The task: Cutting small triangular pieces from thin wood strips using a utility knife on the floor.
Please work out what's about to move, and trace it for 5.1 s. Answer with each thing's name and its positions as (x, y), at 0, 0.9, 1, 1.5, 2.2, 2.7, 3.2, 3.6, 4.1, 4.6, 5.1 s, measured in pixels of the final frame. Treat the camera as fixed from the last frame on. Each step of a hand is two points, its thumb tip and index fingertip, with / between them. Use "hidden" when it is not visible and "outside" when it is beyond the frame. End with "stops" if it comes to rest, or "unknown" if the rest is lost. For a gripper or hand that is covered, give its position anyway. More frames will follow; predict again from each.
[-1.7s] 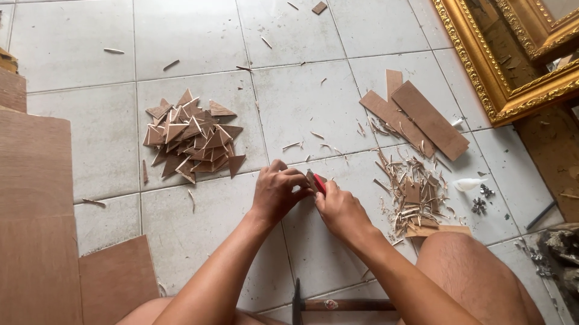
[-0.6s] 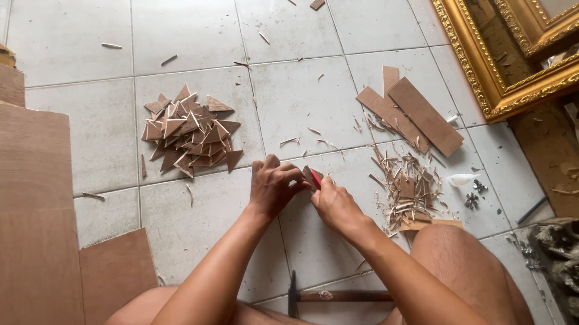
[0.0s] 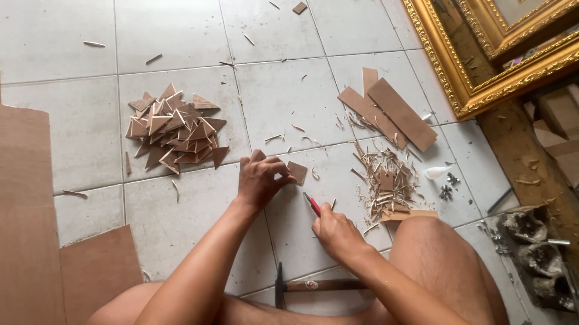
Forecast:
red utility knife: (314, 206) (308, 171) (305, 172) (302, 171) (303, 172) (302, 171) (304, 172) (306, 177) (313, 197) (320, 223) (321, 209)
small brown plywood piece: (297, 172) (297, 169) (297, 170) (296, 170) (296, 170) (295, 170) (298, 169) (301, 174) (304, 175) (303, 185) (304, 229)
left hand: (294, 179)/(286, 177) (286, 176)/(287, 172) (291, 179)/(290, 178) (294, 180)/(289, 178) (298, 182)/(289, 179) (297, 181)/(290, 178) (300, 180)/(290, 177) (302, 183)/(292, 180) (302, 185)/(293, 181) (303, 195)/(297, 186) (295, 215)/(296, 216)
right hand: (320, 220)/(324, 219) (309, 180)/(312, 183) (305, 182)/(310, 184) (307, 182)/(311, 184) (304, 182)/(311, 184) (305, 182)/(311, 184) (308, 185)/(313, 186) (310, 190)/(316, 190) (316, 212)/(320, 214) (321, 238)/(328, 236) (311, 227)/(311, 219)

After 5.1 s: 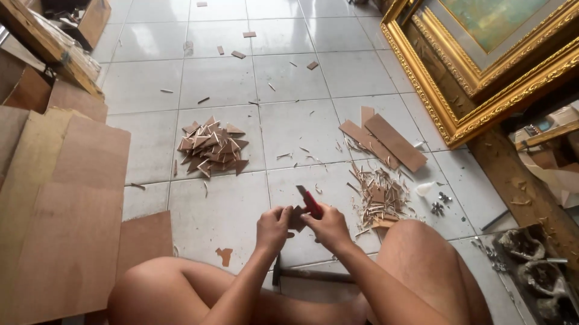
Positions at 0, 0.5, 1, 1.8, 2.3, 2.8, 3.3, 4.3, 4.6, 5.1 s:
red utility knife: (310, 202) (316, 197) (309, 198) (304, 225) (298, 227) (298, 227) (298, 227) (292, 220) (310, 205) (308, 218)
small brown plywood piece: (297, 218) (285, 219) (285, 212) (278, 219) (278, 220) (278, 220) (279, 220) (279, 220) (280, 221) (281, 214)
small brown plywood triangle: hidden (312, 215) (320, 214) (332, 213) stops
left hand: (290, 206)/(293, 211) (288, 219)/(286, 215) (290, 212)/(286, 212) (275, 216)/(277, 222) (274, 218)/(278, 223) (274, 218)/(279, 223) (273, 218)/(279, 224) (274, 219)/(280, 224) (288, 216)/(286, 216) (282, 223)/(279, 224)
right hand: (301, 215)/(303, 211) (312, 213)/(312, 209) (296, 214)/(299, 211) (303, 230)/(308, 236) (298, 230)/(311, 240) (299, 231)/(310, 240) (299, 230)/(310, 238) (291, 222)/(305, 229) (309, 210)/(307, 225) (307, 228)/(308, 235)

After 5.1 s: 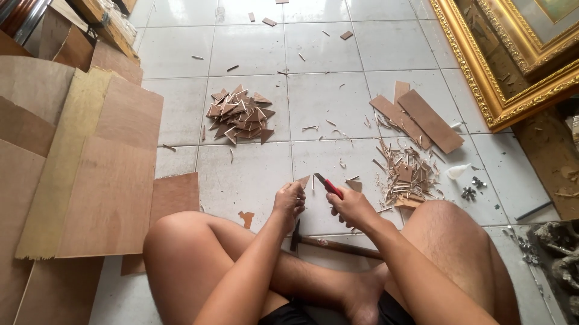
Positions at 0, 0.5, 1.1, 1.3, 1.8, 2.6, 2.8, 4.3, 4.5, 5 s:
red utility knife: (330, 187) (339, 177) (319, 182) (322, 190) (316, 194) (315, 193) (315, 193) (313, 189) (331, 187) (304, 144)
small brown plywood piece: (303, 182) (308, 182) (297, 183) (296, 187) (298, 187) (298, 187) (299, 187) (299, 187) (296, 182) (289, 152)
left hand: (303, 191)/(301, 191) (307, 186)/(304, 186) (294, 178)/(303, 190) (291, 184)/(294, 191) (293, 187)/(297, 190) (295, 185)/(300, 190) (294, 185)/(299, 191) (295, 186)/(300, 192) (294, 178)/(298, 192) (258, 174)/(284, 189)
right hand: (329, 196)/(329, 204) (328, 190)/(329, 193) (309, 185)/(313, 202) (314, 192)/(324, 204) (311, 193)/(325, 210) (313, 192)/(326, 205) (311, 192)/(326, 205) (309, 187)/(323, 200) (322, 190)/(326, 207) (291, 152)/(291, 160)

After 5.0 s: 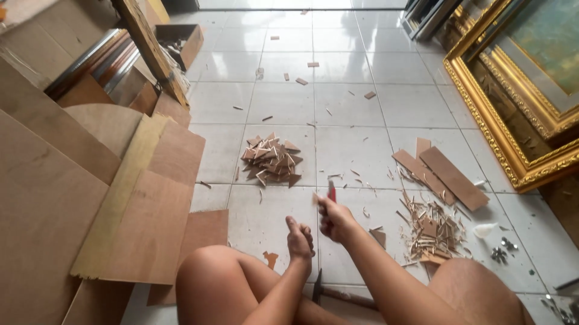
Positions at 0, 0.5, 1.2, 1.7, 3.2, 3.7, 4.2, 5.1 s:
red utility knife: (331, 192) (375, 203) (421, 194) (438, 184) (348, 238) (343, 246) (344, 244) (340, 242)
small brown plywood triangle: (379, 237) (379, 237) (409, 195) (426, 184) (322, 235) stops
left hand: (286, 217)/(310, 234) (314, 213)/(325, 229) (399, 217)/(370, 201) (366, 175)/(341, 163) (322, 236)/(324, 241) stops
right hand: (318, 199)/(318, 206) (364, 219)/(367, 219) (402, 199)/(409, 200) (420, 184)/(424, 192) (349, 248)/(350, 251) (343, 248)/(352, 257) (343, 246)/(354, 256) (339, 243)/(352, 254)

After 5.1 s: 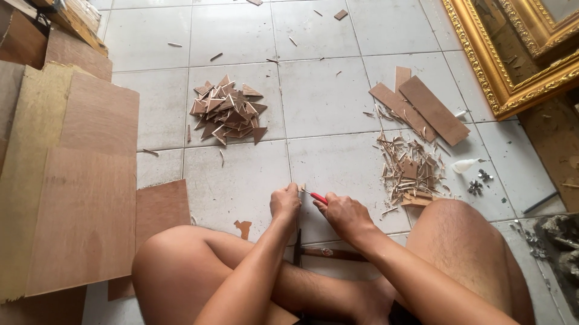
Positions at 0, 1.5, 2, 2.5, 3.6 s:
red utility knife: (318, 198) (331, 177) (318, 188) (316, 200) (314, 200)
left hand: (295, 189)/(303, 198) (327, 197)/(318, 201) (294, 190)/(295, 196) (288, 188)/(292, 195) (285, 188)/(294, 196)
right hand: (316, 200)/(331, 208) (320, 193)/(322, 197) (312, 191)/(317, 198) (314, 202)/(318, 209) (311, 204)/(324, 211)

